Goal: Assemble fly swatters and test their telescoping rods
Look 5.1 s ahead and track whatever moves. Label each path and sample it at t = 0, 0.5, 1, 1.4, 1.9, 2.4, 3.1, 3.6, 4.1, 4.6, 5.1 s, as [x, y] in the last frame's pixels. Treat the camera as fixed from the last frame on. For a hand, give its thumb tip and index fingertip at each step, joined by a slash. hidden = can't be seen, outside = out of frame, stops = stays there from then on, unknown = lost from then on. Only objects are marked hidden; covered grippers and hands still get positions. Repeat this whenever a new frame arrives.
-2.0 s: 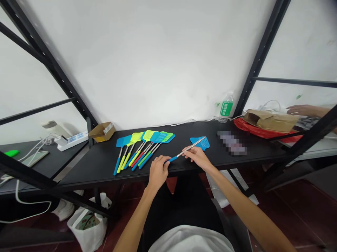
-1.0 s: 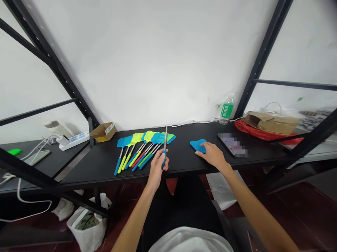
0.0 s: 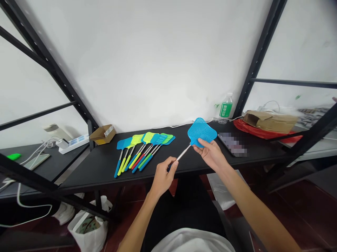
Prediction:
blue swatter handle grip: [168, 167] [169, 168] [172, 166] [173, 168] [164, 167] [160, 162] [145, 155] [142, 149] [132, 158] stops
telescoping metal rod: [183, 153] [181, 155] [183, 155] [183, 157] [190, 151] [191, 148] [186, 146] [186, 146] [178, 151] stops
blue mesh swatter head: [202, 133] [200, 134] [203, 135] [200, 140] [222, 132] [228, 132] [241, 136] [242, 143] [233, 144] [235, 142] [236, 143]
left hand: [177, 162]/[179, 166] [177, 162]/[178, 170] [179, 163]/[180, 163] [178, 164]/[179, 165] [172, 163]/[172, 162] [168, 160]/[169, 159] [156, 154]/[157, 148] [147, 148]/[142, 149] [158, 151]/[160, 152] [149, 151]/[148, 152] [150, 153]/[149, 152]
right hand: [198, 139]/[199, 138] [195, 142]/[195, 142] [188, 145]/[183, 149] [188, 146]/[186, 153] [210, 132]/[208, 138] [191, 143]/[184, 150] [207, 135]/[202, 141] [210, 138]/[203, 143] [197, 142]/[190, 147] [205, 141]/[198, 144] [206, 141]/[201, 144]

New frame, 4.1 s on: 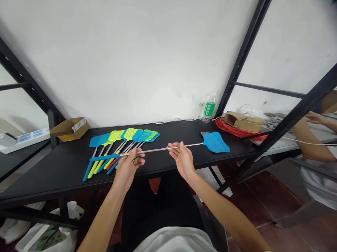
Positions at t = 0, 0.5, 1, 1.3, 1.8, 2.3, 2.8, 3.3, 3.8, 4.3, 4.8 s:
blue swatter handle grip: [105, 157] [107, 155] [108, 158] [111, 153] [106, 157] [110, 148] [110, 155] [101, 162] [92, 162] [96, 156] [102, 154]
telescoping metal rod: [162, 149] [162, 147] [164, 149] [166, 147] [165, 148] [167, 147] [167, 150] [163, 150] [155, 148] [156, 148] [160, 147]
blue mesh swatter head: [216, 142] [217, 140] [219, 141] [220, 143] [218, 142] [222, 146] [226, 145] [216, 141] [207, 139] [207, 142] [210, 141]
left hand: [139, 149]/[142, 150] [129, 149]/[127, 151] [129, 152]/[128, 150] [131, 154]/[130, 148] [130, 147]/[132, 153] [134, 149]/[132, 152] [135, 151]/[134, 152] [128, 146]/[128, 161] [123, 146]/[121, 162] [124, 148]/[123, 153] [126, 150]/[121, 150]
right hand: [181, 140]/[174, 145] [189, 138]/[183, 142] [191, 139]/[186, 141] [191, 139]/[186, 141] [189, 140]/[185, 143] [188, 140]/[184, 143] [186, 141]/[183, 143] [187, 140]/[184, 142] [190, 140]/[188, 140] [191, 140]/[191, 139] [196, 140]/[195, 140]

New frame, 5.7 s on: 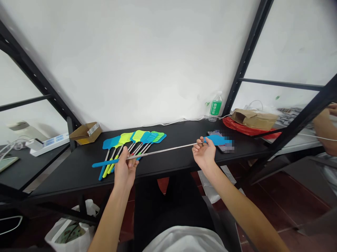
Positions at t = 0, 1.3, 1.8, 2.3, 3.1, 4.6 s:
blue swatter handle grip: [106, 163] [106, 162] [114, 171] [128, 171] [154, 169] [182, 153]
telescoping metal rod: [162, 150] [173, 146] [182, 159] [184, 161] [175, 162] [187, 143]
blue mesh swatter head: [217, 141] [242, 131] [253, 146] [245, 148] [202, 151] [193, 134]
left hand: [127, 147]/[128, 158] [115, 158]/[124, 155] [123, 176]/[125, 163] [139, 176]/[140, 172] [163, 169]/[167, 164] [137, 158]/[135, 158]
right hand: [204, 138]/[204, 139] [248, 127]/[250, 116] [251, 139]/[247, 134] [240, 145]/[234, 137] [198, 151]/[189, 141] [211, 131]/[207, 130]

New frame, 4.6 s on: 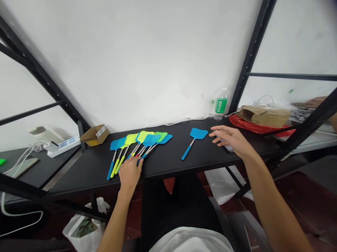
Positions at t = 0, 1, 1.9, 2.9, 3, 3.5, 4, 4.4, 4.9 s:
blue telescopic fly swatter: [151, 149] [184, 155] [185, 146] [188, 143] [186, 144] [186, 145] [185, 145] [177, 141] [168, 143]
left hand: [141, 159]/[140, 159] [175, 167]/[176, 167] [153, 160]/[153, 159] [133, 159]/[136, 155] [134, 158]/[137, 154] [140, 159]/[141, 157] [138, 157]/[138, 155] [137, 151]/[143, 159] [117, 150]/[122, 155]
right hand: [215, 131]/[211, 130] [184, 146]/[189, 158] [200, 132]/[209, 143] [215, 126]/[222, 142] [212, 126]/[219, 144] [201, 132]/[210, 146] [200, 133]/[209, 146] [203, 131]/[211, 146] [202, 130]/[200, 141]

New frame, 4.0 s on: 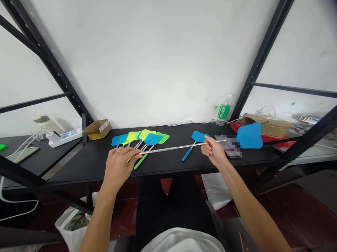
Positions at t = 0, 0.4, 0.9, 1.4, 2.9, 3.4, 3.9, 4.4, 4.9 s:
blue telescopic fly swatter: [189, 146] [181, 141] [172, 143] [163, 143] [163, 148] [163, 148] [166, 154] [192, 152] [187, 138]
left hand: [141, 154]/[142, 151] [142, 148]/[147, 155] [123, 144]/[127, 150] [113, 147]/[119, 149] [105, 147]/[109, 159] [118, 146]/[125, 163] [140, 151]/[150, 171] [163, 157]/[164, 151] [179, 145]/[178, 145]
right hand: [204, 135]/[212, 149] [207, 134]/[214, 149] [206, 133]/[203, 143] [224, 131]/[217, 138] [242, 134]/[242, 132] [224, 133]/[219, 128] [198, 142]/[193, 137] [214, 139]/[209, 134] [241, 126]/[237, 123]

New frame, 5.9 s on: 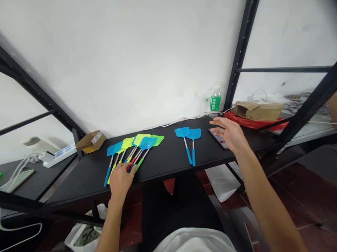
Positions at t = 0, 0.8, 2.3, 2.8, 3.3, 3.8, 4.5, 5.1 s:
blue telescopic fly swatter: [138, 156] [141, 148] [176, 151] [175, 147] [174, 145] [174, 144] [172, 144] [162, 147]
left hand: [135, 164]/[132, 163] [134, 159]/[135, 160] [153, 168]/[154, 164] [141, 163]/[142, 161] [135, 163]/[138, 161] [128, 165]/[131, 162] [120, 166]/[122, 158] [112, 166]/[115, 164]
right hand: [220, 119]/[214, 120] [199, 128]/[195, 131] [186, 137]/[195, 147] [195, 130]/[204, 141] [201, 127]/[212, 136] [208, 125]/[219, 132] [219, 119]/[223, 133] [203, 127]/[204, 141]

